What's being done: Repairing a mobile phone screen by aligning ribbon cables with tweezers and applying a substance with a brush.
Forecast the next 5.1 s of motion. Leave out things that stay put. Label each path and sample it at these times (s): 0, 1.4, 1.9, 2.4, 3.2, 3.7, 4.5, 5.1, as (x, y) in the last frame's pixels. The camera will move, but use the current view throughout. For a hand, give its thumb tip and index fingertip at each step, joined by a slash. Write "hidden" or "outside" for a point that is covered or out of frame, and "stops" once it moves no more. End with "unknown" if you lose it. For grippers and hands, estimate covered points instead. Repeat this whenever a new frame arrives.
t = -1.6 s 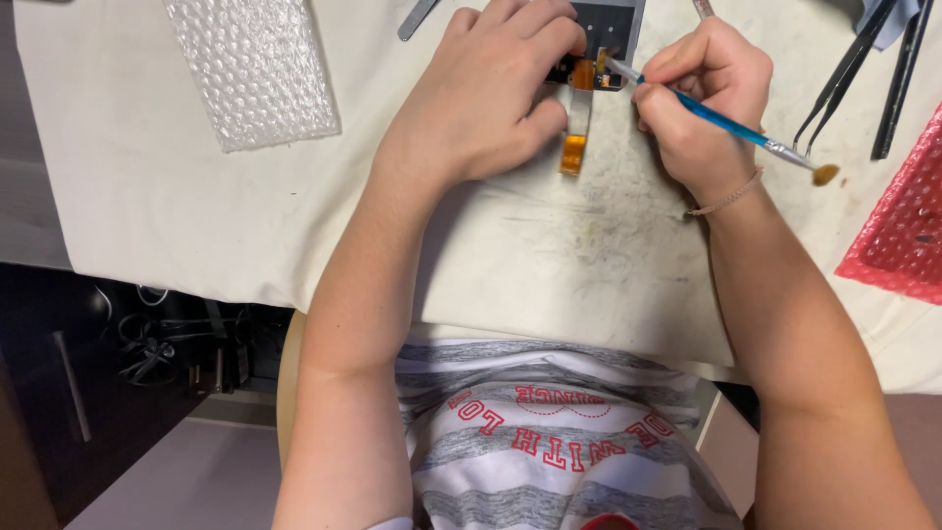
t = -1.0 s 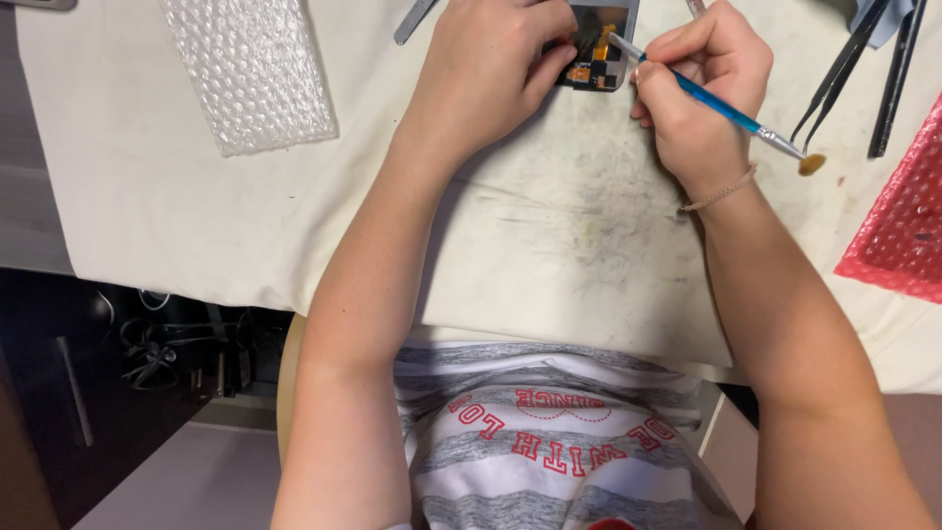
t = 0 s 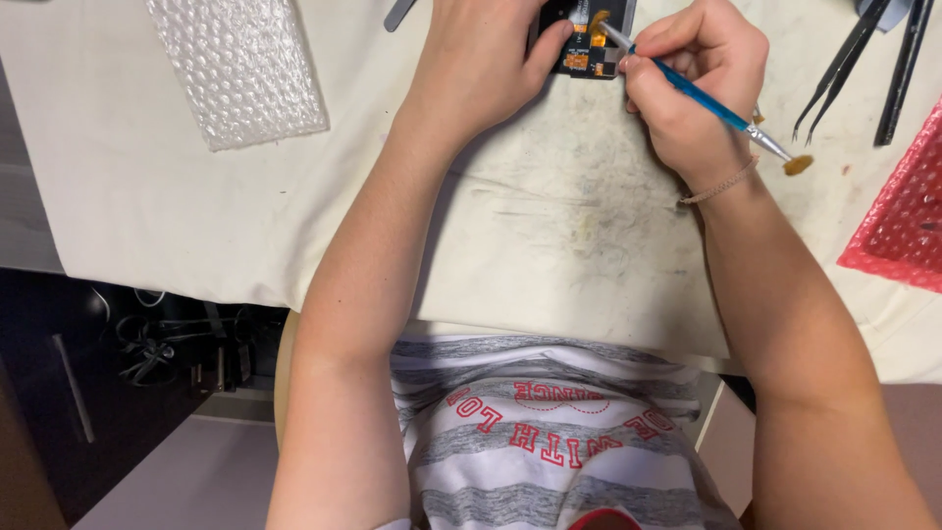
blue double-ended brush: (699, 94) (670, 102) (683, 88) outside (718, 19) (712, 13) (687, 19) (690, 8)
phone screen with ribbon cables: (592, 19) hidden (590, 16) (583, 9) outside outside outside outside
right hand: (628, 52)/(649, 59) (596, 69)/(609, 72) (610, 57)/(629, 61) (637, 27)/(627, 33) (631, 10)/(637, 3) outside outside outside

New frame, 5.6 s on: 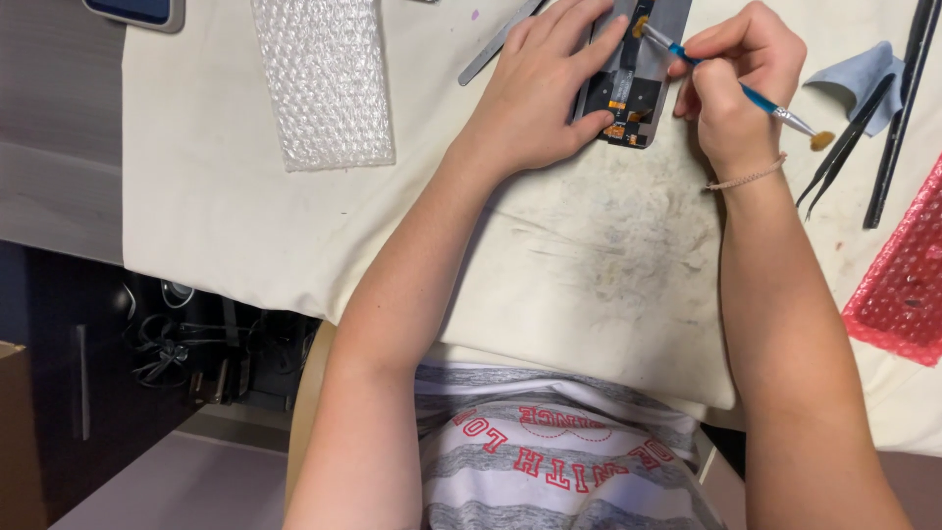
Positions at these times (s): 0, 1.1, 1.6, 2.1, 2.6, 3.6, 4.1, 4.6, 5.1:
blue double-ended brush: (732, 82) (717, 74) (721, 85) (731, 91) (835, 77) (869, 121) stops
phone screen with ribbon cables: (637, 56) (632, 59) (633, 61) (635, 54) (638, 55) (644, 67) (656, 76) (641, 81) (633, 82)
needle-tip bottle with black label: hidden hidden hidden hidden hidden hidden hidden (857, 88) (781, 73)
left hand: (609, 124)/(625, 22) (606, 120)/(629, 37) (609, 121)/(620, 18) (604, 120)/(623, 28) (602, 121)/(621, 34) (606, 127)/(632, 26) (603, 126)/(643, 82) (626, 121)/(643, 68) (585, 139)/(599, 142)
right hand: (708, 68)/(700, 55) (696, 50)/(689, 38) (695, 67)/(680, 64) (702, 73)/(691, 64) (835, 60)/(820, 56) (939, 14)/outside unknown

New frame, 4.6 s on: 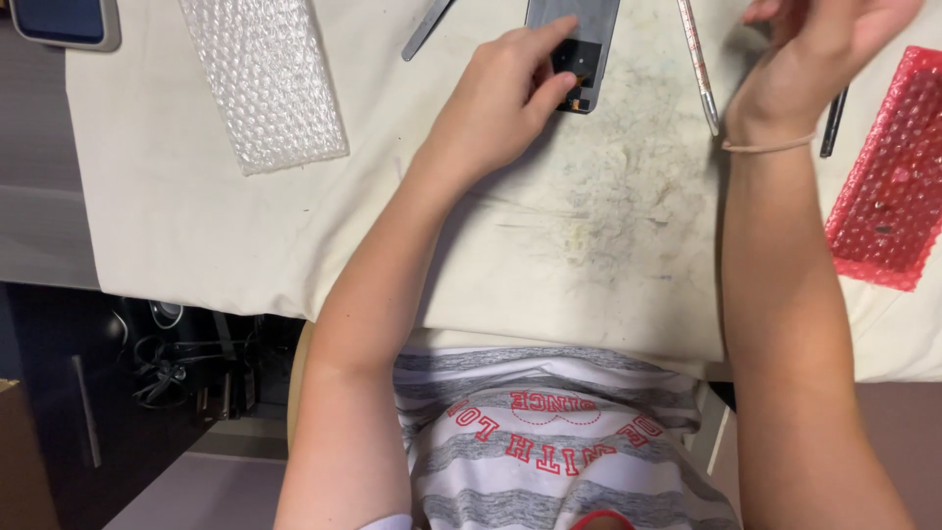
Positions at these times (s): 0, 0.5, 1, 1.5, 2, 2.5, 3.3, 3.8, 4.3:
phone screen with ribbon cables: (577, 32) (572, 36) (621, 16) (595, 11) (588, 31) (593, 35) (581, 31) (577, 31) (579, 22)
needle-tip bottle with black label: (792, 9) (714, 6) outside outside hidden hidden (660, 28) (639, 16) (638, 32)
left hand: (568, 76)/(577, 20) (534, 101)/(549, 103) (634, 108)/(623, 116) (537, 45)/(543, 72) (527, 77)/(530, 83) (525, 85)/(536, 78) (546, 140)/(544, 112) (475, 56)/(489, 28) (503, 51)/(484, 45)
right hand: outside outside outside outside outside outside (661, 12)/(675, 4) (619, 25)/outside (624, 42)/(640, 5)

